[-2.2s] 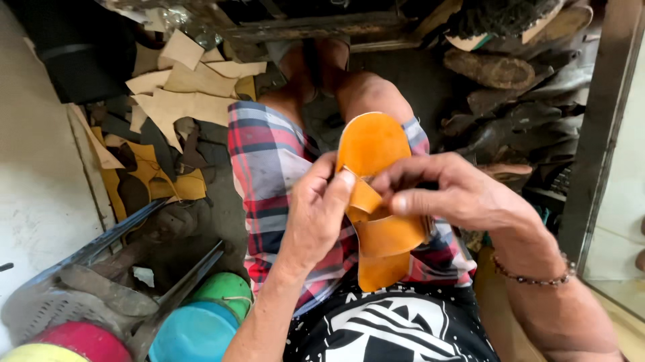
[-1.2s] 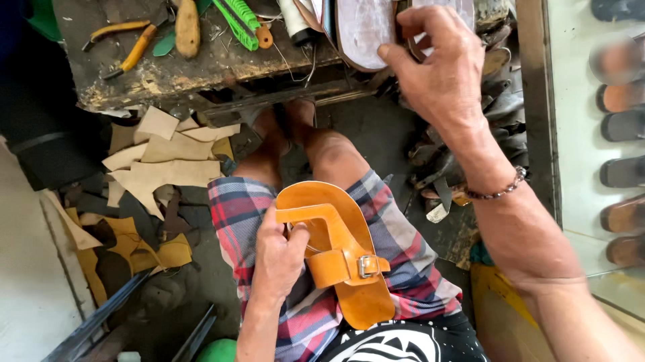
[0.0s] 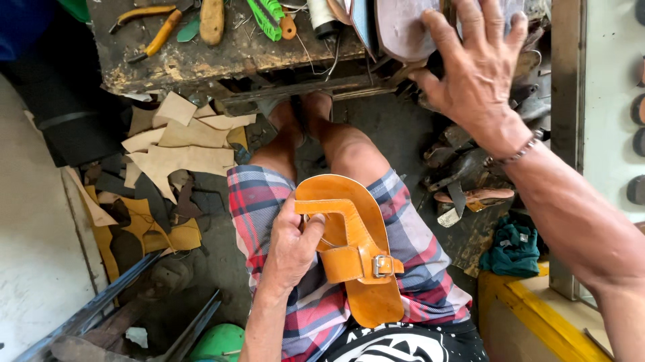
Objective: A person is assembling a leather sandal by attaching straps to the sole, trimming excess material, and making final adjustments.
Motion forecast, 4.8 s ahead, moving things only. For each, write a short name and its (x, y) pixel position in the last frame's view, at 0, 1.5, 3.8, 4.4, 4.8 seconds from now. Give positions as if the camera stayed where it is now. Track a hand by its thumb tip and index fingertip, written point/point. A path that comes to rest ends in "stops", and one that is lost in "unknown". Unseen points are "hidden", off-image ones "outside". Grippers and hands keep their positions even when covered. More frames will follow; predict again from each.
tan leather sandal: (353, 246) (350, 244) (339, 245) (341, 242) (343, 240)
green utility knife: (266, 17) (266, 17) (409, 157) (415, 227) (406, 233)
left hand: (321, 215)/(327, 194) (328, 212)/(320, 194) (295, 219)/(303, 211) (302, 218)/(307, 213) (306, 217)/(310, 208)
right hand: (417, 69)/(433, 12) (430, 58)/(443, 1) (421, 193)/(406, 128) (429, 252)/(407, 205) (417, 255)/(392, 210)

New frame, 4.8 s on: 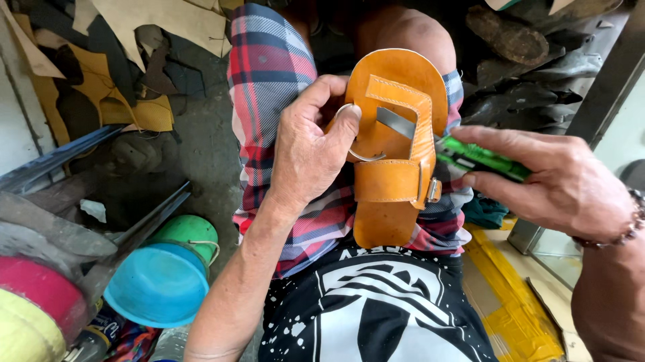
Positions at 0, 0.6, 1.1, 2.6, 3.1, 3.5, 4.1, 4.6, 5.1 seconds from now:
green utility knife: (479, 158) (470, 151) (463, 153) (506, 186) (504, 172) (490, 164) (489, 165) (500, 131) (474, 143)
right hand: (470, 187)/(460, 127) (475, 175)/(444, 117) (456, 171)/(429, 120) (513, 199)/(474, 148) (514, 170)/(471, 139) (515, 178)/(476, 135) (502, 174)/(463, 133) (495, 126)/(435, 107) (463, 137)/(427, 105)

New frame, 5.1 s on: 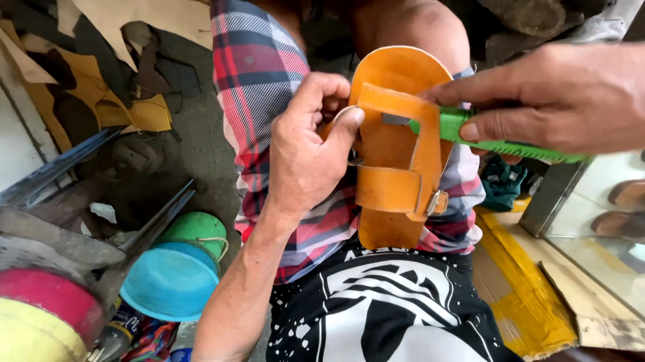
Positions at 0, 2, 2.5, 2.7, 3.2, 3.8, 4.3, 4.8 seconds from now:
left hand: (355, 110)/(351, 101) (351, 113)/(352, 99) (375, 114)/(353, 79) (371, 115)/(358, 86) (354, 117)/(358, 104) (356, 120)/(363, 99) (317, 96)/(358, 85) (359, 116)/(383, 93)

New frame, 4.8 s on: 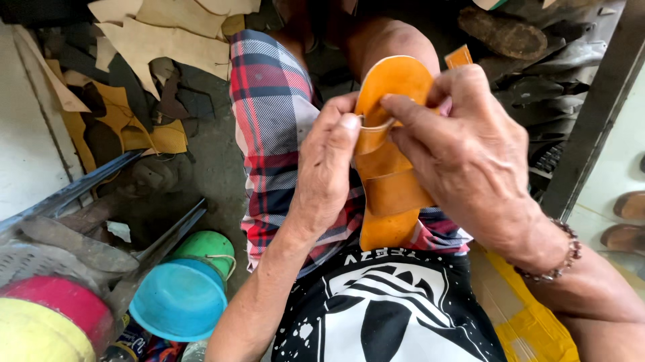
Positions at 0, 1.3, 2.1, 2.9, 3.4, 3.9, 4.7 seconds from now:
tan leather sandal: (391, 156) (413, 165) (391, 157) (389, 155) (385, 151) (394, 149) (406, 151)
left hand: (350, 117)/(371, 102) (375, 141)/(390, 119) (351, 126)/(358, 112) (351, 123)/(359, 114) (357, 122)/(363, 114) (362, 119)/(371, 111) (369, 123)/(379, 116)
right hand: (399, 125)/(395, 93) (424, 151)/(428, 162) (389, 127)/(409, 117) (390, 121)/(416, 110) (398, 122)/(414, 110) (407, 133)/(432, 106) (405, 122)/(443, 107)

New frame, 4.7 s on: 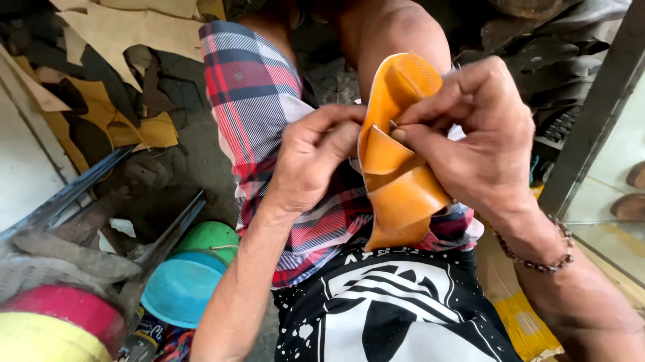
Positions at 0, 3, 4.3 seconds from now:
tan leather sandal: (401, 156) (268, 183) (298, 203)
left hand: (358, 128)/(369, 116) (241, 179)/(233, 118) (288, 175)/(281, 117)

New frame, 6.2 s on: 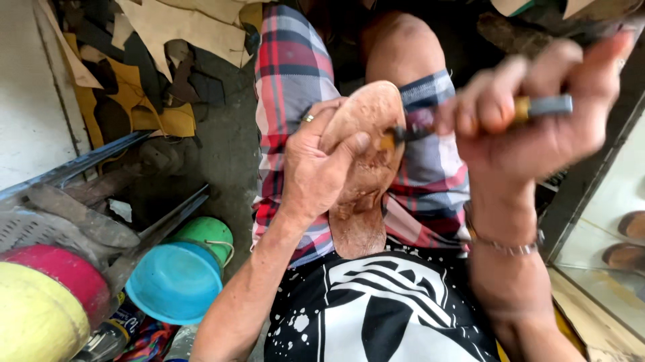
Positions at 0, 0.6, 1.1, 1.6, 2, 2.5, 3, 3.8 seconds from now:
tan leather sandal: (363, 169) (363, 164) (285, 163) (226, 191) (271, 190) (327, 193) (366, 213) (371, 216)
yellow-handled pliers: (474, 118) (506, 79) hidden hidden hidden hidden hidden hidden
left hand: (365, 136)/(359, 111) (365, 134)/(364, 108) (245, 129)/(250, 87) (176, 138)/(206, 96) (245, 122)/(280, 116) (269, 143)/(305, 127) (326, 197)/(327, 174) (318, 192)/(317, 178)
right hand: (621, 62)/(537, 111) outside/(583, 42) unknown

